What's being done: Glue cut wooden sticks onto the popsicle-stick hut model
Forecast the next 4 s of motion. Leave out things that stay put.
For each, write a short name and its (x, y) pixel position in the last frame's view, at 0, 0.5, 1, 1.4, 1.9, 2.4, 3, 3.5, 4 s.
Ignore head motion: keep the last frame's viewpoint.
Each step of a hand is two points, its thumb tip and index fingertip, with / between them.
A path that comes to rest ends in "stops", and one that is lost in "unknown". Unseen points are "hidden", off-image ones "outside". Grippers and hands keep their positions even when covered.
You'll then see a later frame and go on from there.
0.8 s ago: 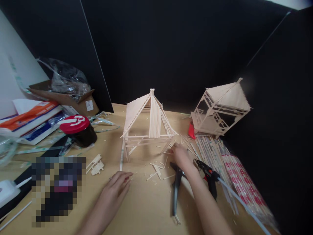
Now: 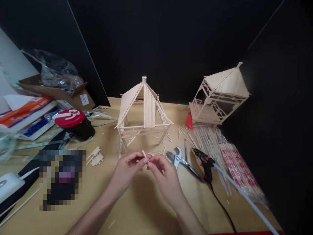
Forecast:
short wooden stick: (145, 156) (151, 150) (161, 146) (162, 122) (156, 117) (155, 114) stops
left hand: (149, 157)/(148, 159) (154, 148)/(152, 148) (165, 145)/(162, 143) (150, 111)/(149, 101) (155, 112)/(142, 95) (155, 114)/(143, 97) (155, 114)/(143, 98) stops
right hand: (150, 161)/(148, 163) (153, 163)/(152, 164) (162, 157)/(162, 159) (164, 128)/(163, 130) (159, 126)/(156, 124) (158, 127)/(155, 118) (158, 130)/(154, 122) stops

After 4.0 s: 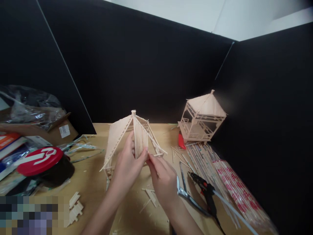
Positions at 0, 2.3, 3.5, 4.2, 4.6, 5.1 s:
ballpoint pen: (182, 176) (176, 170) (184, 170) (179, 183) (176, 182) (176, 184)
right hand: (150, 162)/(147, 154) (185, 172)/(182, 173) (170, 154)/(168, 170) (153, 159)/(154, 167) stops

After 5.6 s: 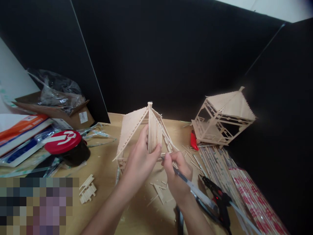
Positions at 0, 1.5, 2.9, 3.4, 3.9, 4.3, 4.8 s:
ballpoint pen: (192, 186) (191, 184) (180, 190) (188, 185) (191, 176) (193, 173) (205, 180)
short wooden stick: (161, 139) (161, 139) (162, 145) (162, 149) (161, 150) (162, 145) (169, 143)
left hand: (160, 142)/(152, 124) (161, 143)/(152, 123) (159, 146)/(153, 121) (158, 148)/(166, 141) (157, 145)/(165, 139) (160, 145)/(166, 138) (132, 143)/(130, 142)
right hand: (167, 155)/(166, 164) (167, 154)/(167, 164) (160, 160)/(163, 159) (161, 159)/(162, 158) (160, 157)/(159, 159) (162, 155)/(160, 158) (170, 157)/(169, 161)

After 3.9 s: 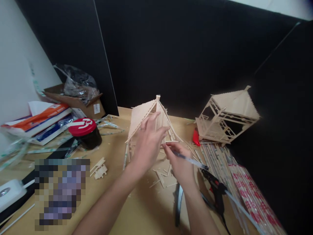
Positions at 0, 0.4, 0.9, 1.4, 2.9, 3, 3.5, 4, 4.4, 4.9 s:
metal cutting pliers: (180, 190) (180, 190) (180, 190) (180, 190) (186, 183) (184, 184) (172, 185) stops
ballpoint pen: (190, 160) (192, 157) (201, 162) (221, 178) (197, 165) stops
short wooden stick: (165, 138) (166, 134) (172, 132) (178, 139) (165, 172) (166, 171) (163, 171) (161, 170) stops
left hand: (162, 133)/(169, 129) (164, 133)/(170, 127) (143, 125)/(142, 124) (150, 141)/(166, 134) (163, 172)/(165, 173) (163, 172)/(165, 173) (164, 175)/(165, 179) (163, 177)/(165, 182) (164, 177)/(166, 182) (163, 179)/(163, 186)
right hand: (164, 144)/(163, 146) (166, 142)/(164, 145) (173, 143)/(171, 148) (181, 150)/(178, 153) (191, 201)/(191, 188) (191, 207)/(187, 190) (181, 213)/(174, 190) (180, 213)/(174, 189) (180, 211)/(174, 188) (179, 208)/(174, 190)

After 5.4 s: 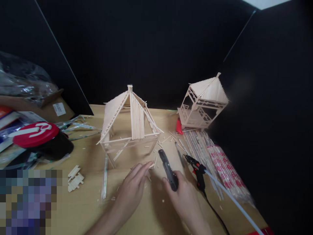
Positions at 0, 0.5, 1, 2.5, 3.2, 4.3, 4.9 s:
metal cutting pliers: (167, 166) (166, 167) (159, 173) stops
short wooden stick: (152, 164) (148, 166) (153, 149) (145, 126) (146, 123) (144, 123) (143, 124)
left hand: (146, 173)/(153, 166) (143, 163)/(148, 164) (144, 144)/(149, 146) (140, 134)/(147, 119) (142, 138)/(147, 125) (139, 138)/(145, 121) (141, 136)/(145, 125)
right hand: (168, 180)/(170, 179) (167, 172)/(168, 159) (154, 151)/(149, 149) (147, 132)/(142, 129) (146, 133)/(144, 129) (143, 133)/(144, 129) (148, 133)/(144, 128)

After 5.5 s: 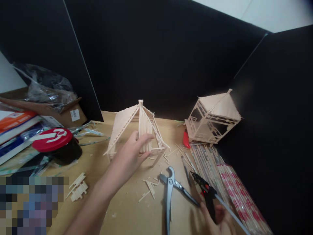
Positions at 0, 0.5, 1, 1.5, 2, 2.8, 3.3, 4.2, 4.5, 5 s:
black hot glue gun: (204, 187) (204, 181) (172, 170) (170, 171) (170, 174) (171, 172) (171, 167) (170, 147) (170, 150) (169, 168)
left hand: (149, 150)/(154, 139) (148, 150)/(154, 140) (146, 150)/(155, 139) (146, 150)/(155, 139) (145, 151)/(154, 140) (146, 151)/(154, 140) (148, 149)/(151, 126) (145, 151)/(146, 124) stops
right hand: (203, 201)/(210, 203) (194, 182)/(192, 180) (163, 173)/(162, 172) (161, 175)/(160, 178) (161, 179)/(160, 177) (162, 177)/(162, 176) (161, 173)/(158, 176) (161, 151)/(157, 155) (160, 153)/(157, 158) (160, 174)/(158, 177)

